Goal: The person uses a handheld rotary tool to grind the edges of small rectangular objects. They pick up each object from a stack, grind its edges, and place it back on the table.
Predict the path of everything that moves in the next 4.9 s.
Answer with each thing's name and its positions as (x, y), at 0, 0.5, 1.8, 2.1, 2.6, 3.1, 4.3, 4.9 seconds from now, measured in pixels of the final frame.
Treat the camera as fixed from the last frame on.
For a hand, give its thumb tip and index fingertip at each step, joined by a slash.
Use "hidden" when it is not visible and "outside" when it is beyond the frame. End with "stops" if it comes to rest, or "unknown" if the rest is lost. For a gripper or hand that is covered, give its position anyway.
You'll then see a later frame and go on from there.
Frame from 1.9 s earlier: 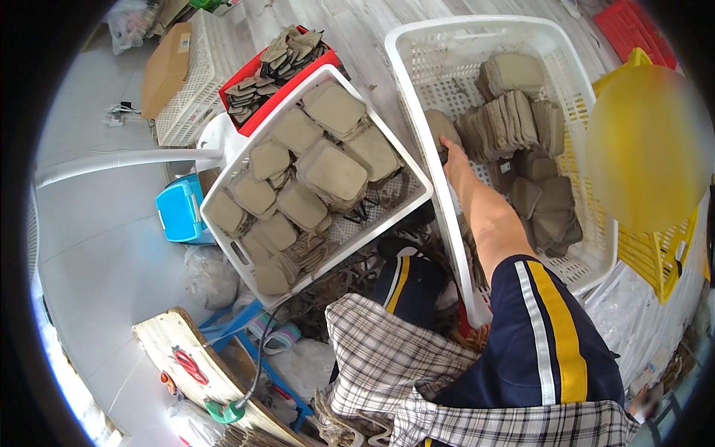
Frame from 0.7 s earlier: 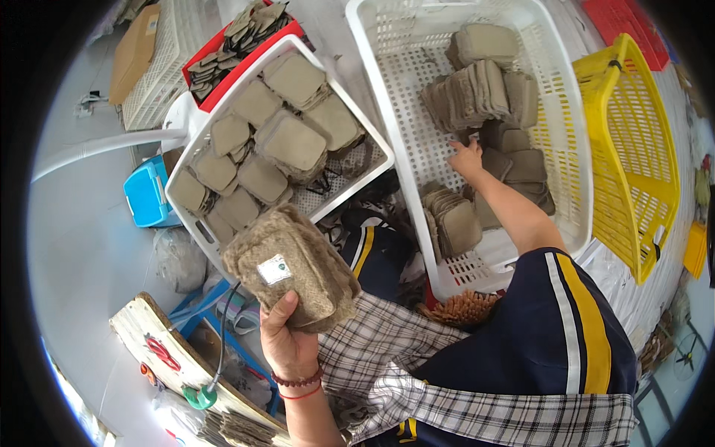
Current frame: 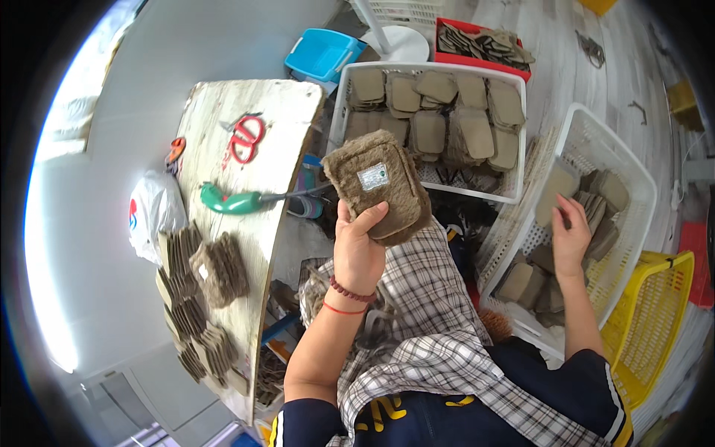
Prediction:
green electric cutter: (231, 201) (231, 201) (231, 185) (260, 212) (294, 322) (303, 354) (301, 358) (330, 351)
stack of furry brown fabric pads: (378, 188) (285, 278) (190, 308) stops
brown rectangular fabric pad: hidden hidden (181, 280) (159, 291) (205, 329) (206, 336) (256, 337) (268, 349)
left hand: (384, 204)/(369, 181) (290, 287)/(290, 265) (201, 279)/(183, 270) (177, 298)/(169, 288) (220, 327)/(213, 313) (222, 336)/(217, 316) (273, 339)/(263, 322) (277, 351)/(262, 326)
right hand: (554, 214)/(559, 201) (305, 304)/(287, 282) (249, 193)/(240, 172) (263, 220)/(274, 211) (304, 337)/(317, 314) (317, 376)/(327, 348) (318, 381)/(337, 350) (357, 379)/(364, 339)

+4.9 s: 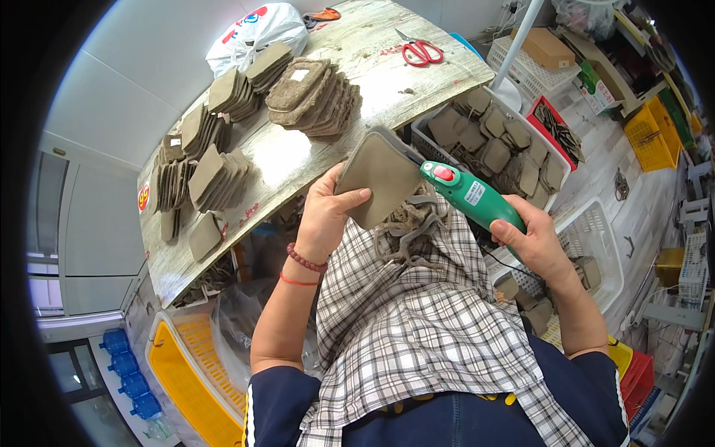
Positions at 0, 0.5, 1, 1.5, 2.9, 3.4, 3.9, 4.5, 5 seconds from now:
green electric cutter: (471, 197) (466, 202) (458, 216) (447, 222) (461, 205) (458, 182) (470, 198) (470, 194) (486, 176)
brown rectangular fabric pad: (379, 177) (392, 201) (352, 207) (374, 232) (201, 236) stops
brown rectangular fabric pad: (296, 85) (296, 85) (296, 85) (296, 85) (304, 81) (268, 76) (364, 102) (384, 108) (418, 138)
left hand: (367, 191)/(368, 161) (381, 212)/(383, 186) (338, 190)/(338, 183) (367, 215)/(368, 204) (317, 97)/(292, 75) (273, 111)/(271, 98) (366, 124)/(364, 110) (387, 130)/(390, 121) (421, 158)/(415, 143)
right hand: (493, 225)/(489, 209) (481, 221)/(475, 217) (481, 232)/(478, 234) (466, 240)/(463, 235) (467, 212)/(465, 214) (464, 195)/(460, 194) (474, 216)/(473, 207) (474, 214)/(473, 204) (494, 197)/(488, 191)

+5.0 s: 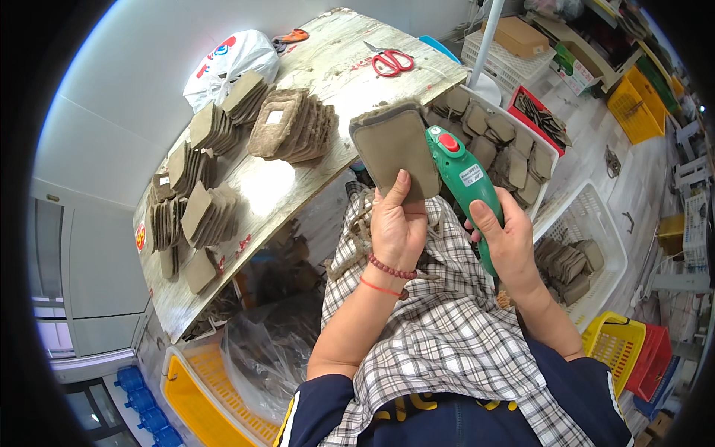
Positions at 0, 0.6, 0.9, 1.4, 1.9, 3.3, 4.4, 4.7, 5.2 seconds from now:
green electric cutter: (467, 182) (484, 202) (478, 209) (471, 211) (468, 226) (441, 221) (440, 211) (468, 203) (475, 202)
brown rectangular fabric pad: (394, 152) (389, 170) (391, 186) (396, 214) (369, 223) (338, 187) (375, 205) (324, 247) (196, 274)
left hand: (400, 172)/(393, 157) (376, 188)/(373, 169) (379, 200)/(379, 180) (382, 219)/(382, 200) (358, 202)/(354, 191) (351, 192)/(339, 178) (390, 215)/(383, 194) (315, 259)/(307, 237) (171, 241)/(161, 233)
right hand: (476, 202)/(471, 196) (498, 219)/(493, 210) (490, 231)/(491, 214) (486, 220)/(481, 227) (483, 237)/(482, 240) (452, 240)/(453, 236) (448, 228)/(450, 223) (476, 212)/(472, 213) (482, 209)/(479, 215)

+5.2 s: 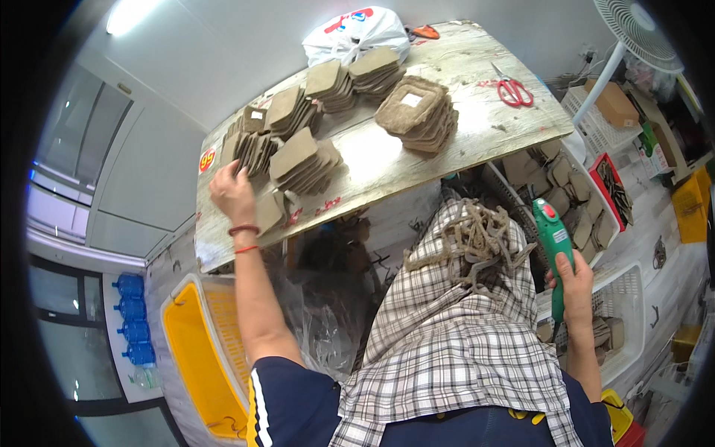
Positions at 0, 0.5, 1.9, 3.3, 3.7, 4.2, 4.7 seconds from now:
green electric cutter: (555, 244) (540, 243) (548, 222) (545, 253) (536, 262) (522, 261) (519, 248)
brown rectangular fabric pad: (410, 105) (416, 97) (494, 170) (475, 234) (454, 233) (466, 259) (389, 246)
left hand: (251, 173)/(243, 162) (410, 117)/(398, 90) (493, 182)/(485, 165) (466, 230)/(468, 212) (453, 219)/(451, 206) (468, 253)/(475, 209) (378, 238)/(382, 200)
right hand: (560, 252)/(553, 257) (543, 255)/(540, 253) (552, 238)/(545, 237) (556, 266)/(548, 269) (547, 276)/(543, 278) (532, 278)/(529, 273) (532, 260)/(525, 263)

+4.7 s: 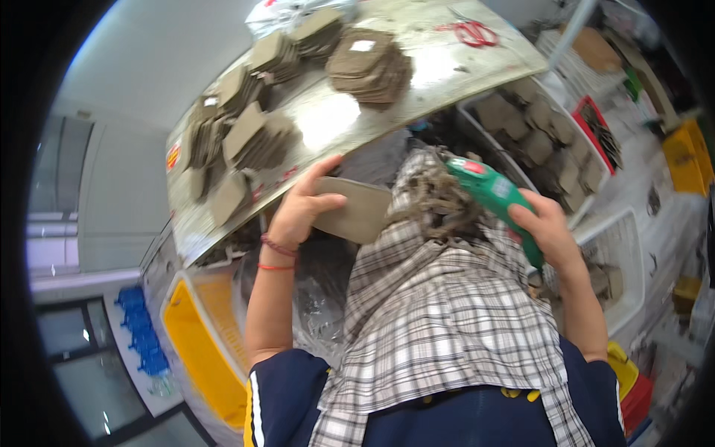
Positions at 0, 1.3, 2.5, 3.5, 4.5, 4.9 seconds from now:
green electric cutter: (495, 194) (509, 188) (537, 166) (538, 201) (518, 207) (503, 207)
brown rectangular fabric pad: (351, 209) (224, 198) stops
brown rectangular fabric pad: (360, 54) (351, 35) (469, 106) (458, 160) (427, 182) (438, 206)
left hand: (337, 202)/(337, 161) (345, 60)/(338, 40) (468, 122)/(460, 106) (444, 167)/(450, 141) (419, 162)/(419, 152) (437, 191)/(436, 178)
right hand: (512, 207)/(505, 211) (517, 203)/(514, 205) (543, 184)/(536, 186) (548, 225)/(547, 212) (532, 223)/(526, 222) (516, 223)/(514, 221)

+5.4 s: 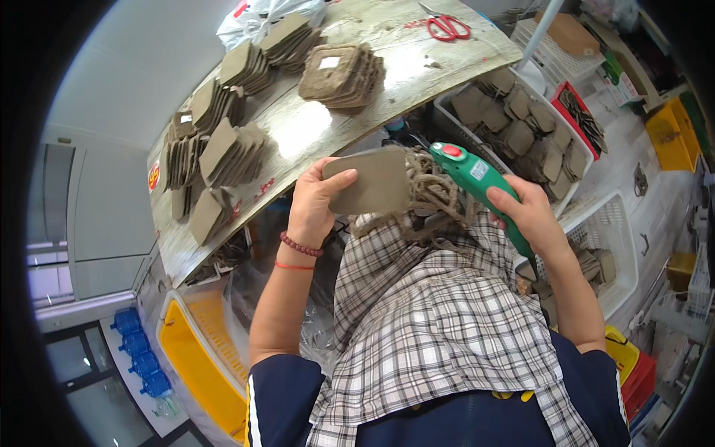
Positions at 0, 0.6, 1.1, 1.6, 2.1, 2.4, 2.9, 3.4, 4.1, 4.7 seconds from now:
green electric cutter: (480, 182) (451, 199) (496, 180) (495, 182) (494, 176) (489, 172) (481, 163) (500, 168) (526, 160) (516, 190)
brown rectangular fabric pad: (366, 182) (358, 174) (217, 217) (203, 217) stops
brown rectangular fabric pad: (330, 70) (330, 70) (330, 70) (330, 70) (325, 50) (311, 51) (343, 74) (402, 75) (440, 124) (438, 163)
left hand: (355, 173)/(352, 164) (337, 179)/(329, 173) (202, 221)/(196, 218) (299, 108)/(278, 96) (326, 71)/(317, 58) (305, 71)/(301, 61) (348, 91)/(331, 78) (409, 95)/(390, 78) (440, 144)/(430, 120) (425, 176)/(428, 144)
right hand: (488, 190)/(485, 197) (464, 216)/(462, 212) (504, 188)/(500, 194) (503, 190)/(499, 197) (502, 190)/(498, 192) (495, 187)/(493, 187) (488, 186)/(484, 180) (508, 188)/(501, 182) (537, 176)/(526, 179) (523, 215)/(527, 195)

